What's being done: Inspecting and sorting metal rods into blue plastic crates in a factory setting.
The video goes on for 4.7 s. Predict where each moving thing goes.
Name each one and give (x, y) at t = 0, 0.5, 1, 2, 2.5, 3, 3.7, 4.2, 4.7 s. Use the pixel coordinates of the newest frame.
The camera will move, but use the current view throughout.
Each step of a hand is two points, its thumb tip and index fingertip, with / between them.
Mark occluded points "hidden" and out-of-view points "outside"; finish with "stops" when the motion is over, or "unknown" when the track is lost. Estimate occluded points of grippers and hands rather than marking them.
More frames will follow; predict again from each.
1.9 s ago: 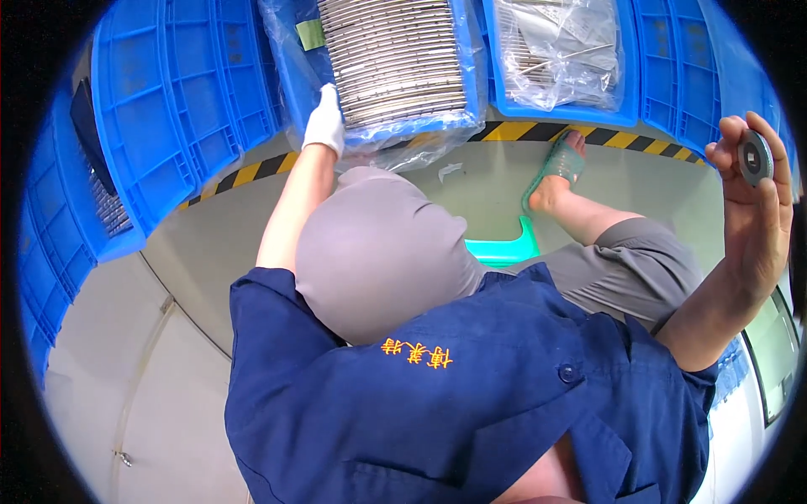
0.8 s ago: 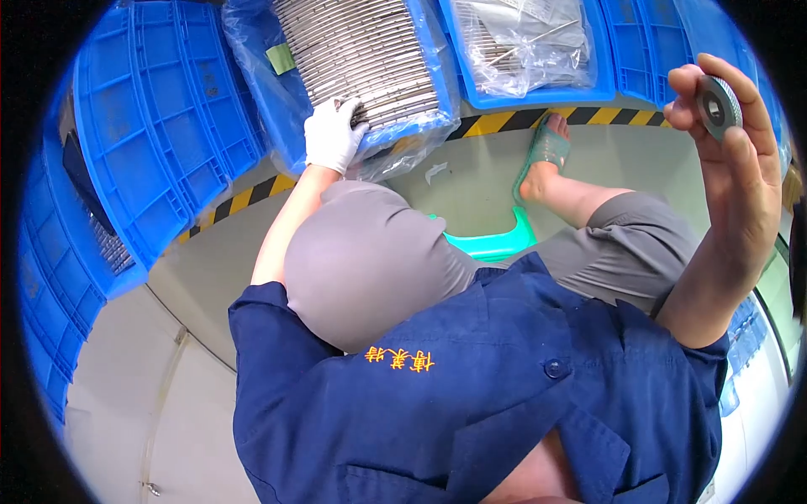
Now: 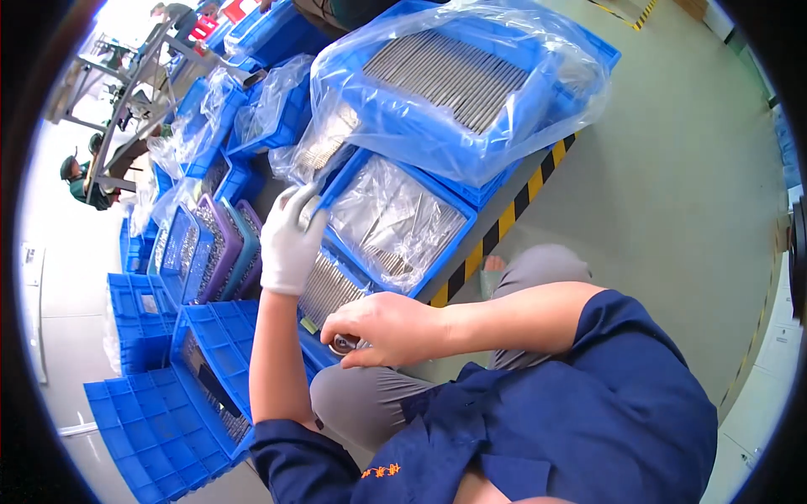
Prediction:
round metal ring gauge: (343, 343) (420, 249) (461, 208) (452, 212) hidden hidden hidden hidden hidden
bundle of metal rods: hidden hidden (393, 57) (411, 49) (396, 138) (370, 367) (389, 406) (302, 328) (318, 334)
left hand: (320, 213)/(312, 190) (391, 65)/(379, 59) (391, 83)/(361, 72) (383, 56)/(381, 51) (313, 108)/(317, 110) (411, 399)/(414, 378) (417, 438)/(438, 410) (334, 360)/(341, 359) (336, 375)/(351, 365)
right hand: (350, 361)/(336, 338) (427, 264)/(426, 243) (465, 219)/(459, 201) (454, 225)/(452, 204) (404, 192)/(400, 190) (326, 332)/(334, 347) (367, 410)/(376, 402) (298, 332)/(302, 329) (287, 255)/(290, 267)

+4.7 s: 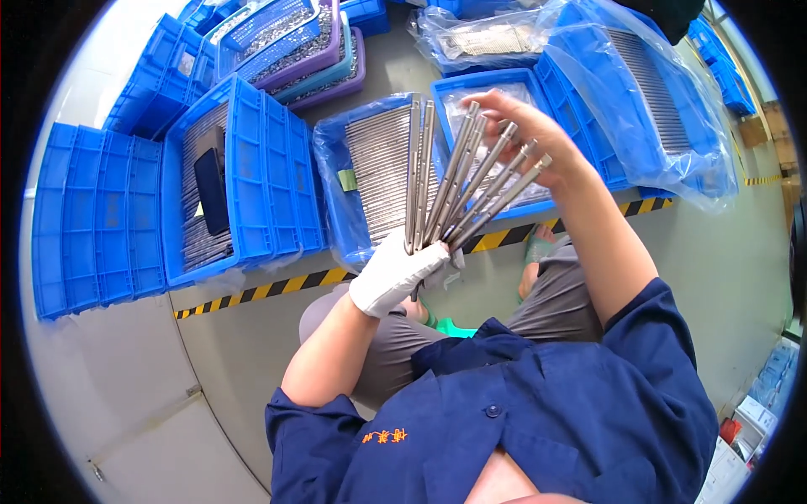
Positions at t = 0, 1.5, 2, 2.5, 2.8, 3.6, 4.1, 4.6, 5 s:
round metal ring gauge: hidden (477, 182) hidden hidden hidden (507, 115) (503, 127) (519, 129) (506, 156)
bundle of metal rods: (454, 186) (434, 203) (470, 203) (493, 188) (449, 179) (399, 179) (407, 184) (411, 188) (409, 191)
left hand: (451, 244)/(456, 244) (454, 231)/(454, 230) (446, 221)/(476, 223) (440, 202)/(493, 210) (464, 237)/(469, 233) (413, 223)/(415, 224) (424, 227)/(429, 235) (413, 239)/(414, 237) (417, 240)/(417, 238)
right hand: (501, 89)/(468, 102) (458, 154)/(452, 160) (470, 155)/(465, 170) (475, 159)/(472, 165) (467, 140)/(457, 160) (506, 113)/(484, 98) (495, 136)/(485, 110) (532, 138)/(504, 109) (516, 169)/(496, 137)

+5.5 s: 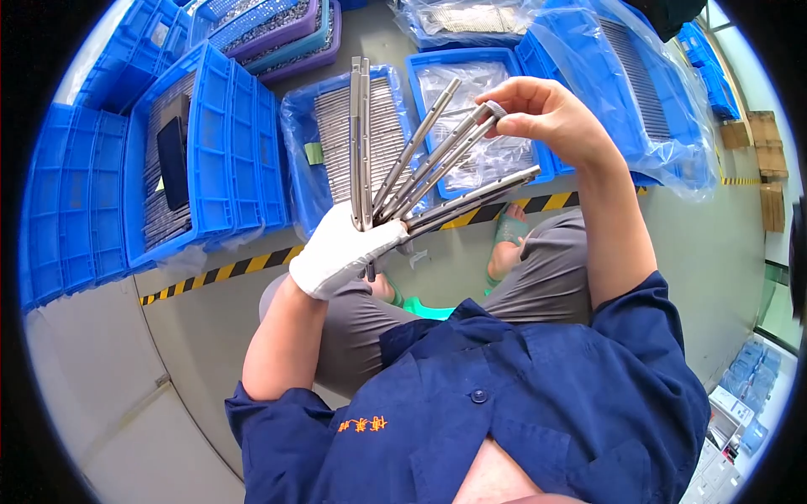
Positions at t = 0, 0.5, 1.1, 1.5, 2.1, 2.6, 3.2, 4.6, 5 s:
round metal ring gauge: (496, 110) (496, 108) (478, 133) (492, 110) (488, 107) (488, 122) (497, 112) hidden hidden
bundle of metal rods: (410, 174) (416, 178) (419, 183) (433, 187) (450, 211) (463, 232) (464, 232) (427, 241) (472, 136)
left hand: (404, 226)/(404, 223) (408, 231)/(406, 226) (407, 233)/(405, 234) (414, 244)/(412, 239) (422, 251)/(429, 225) (429, 262)/(443, 247) (438, 265)/(448, 235) (442, 250)/(447, 259) (361, 159)/(395, 148)
right hand: (501, 123)/(477, 100) (500, 123)/(477, 95) (488, 151)/(467, 119) (497, 121)/(475, 101) (496, 105)/(476, 97) (494, 128)/(471, 114) (493, 121)/(475, 114) (426, 232)/(422, 223) (454, 122)/(460, 121)

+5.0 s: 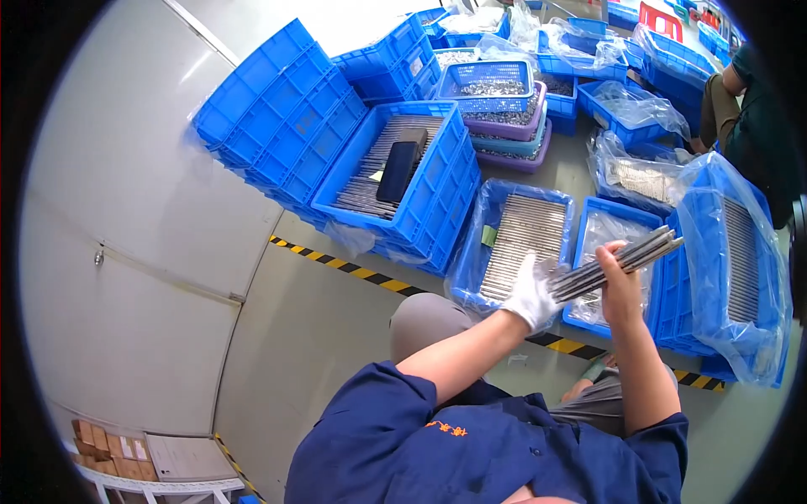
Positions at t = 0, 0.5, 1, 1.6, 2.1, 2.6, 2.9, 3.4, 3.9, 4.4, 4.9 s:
round metal ring gauge: hidden hidden hidden (632, 233) (630, 232) (642, 227) (645, 252) (641, 252) (649, 235) (618, 252) (623, 246)
bundle of metal rods: (603, 270) (590, 276) (545, 230) (559, 246) (559, 251) (542, 251) (556, 262) (556, 262) (555, 259) (561, 276) (567, 286)
left hand: (527, 253)/(551, 258) (589, 308)/(593, 322) (537, 268)/(540, 277) (551, 288)/(551, 286) (552, 294)/(554, 290) (537, 292)/(537, 294) (548, 299)/(542, 300) (549, 299)/(547, 297) (538, 292)/(539, 296) (539, 309)/(537, 312) (542, 318)/(537, 321)
right hand: (595, 253)/(599, 254) (580, 265)/(574, 269) (582, 298)/(558, 277) (638, 233)/(628, 217) (633, 242)/(632, 221) (639, 239)/(633, 224) (648, 258)/(638, 238) (641, 263)/(640, 238) (640, 243)/(634, 229) (616, 265)/(613, 243) (623, 255)/(617, 240)

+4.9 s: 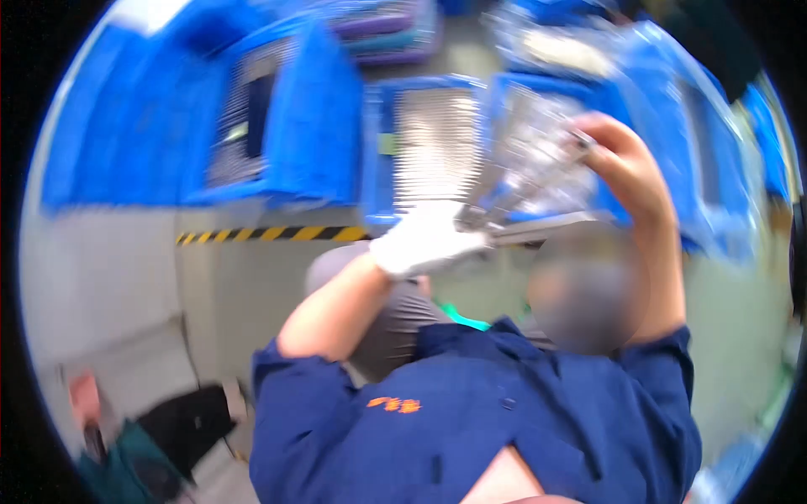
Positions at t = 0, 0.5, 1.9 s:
bundle of metal rods: (511, 195) (511, 196) (528, 229)
left hand: (490, 244)/(483, 242) (490, 240)/(486, 235) (500, 248)/(505, 240)
right hand: (583, 155)/(568, 133) (584, 160)/(573, 136) (595, 130)/(576, 122)

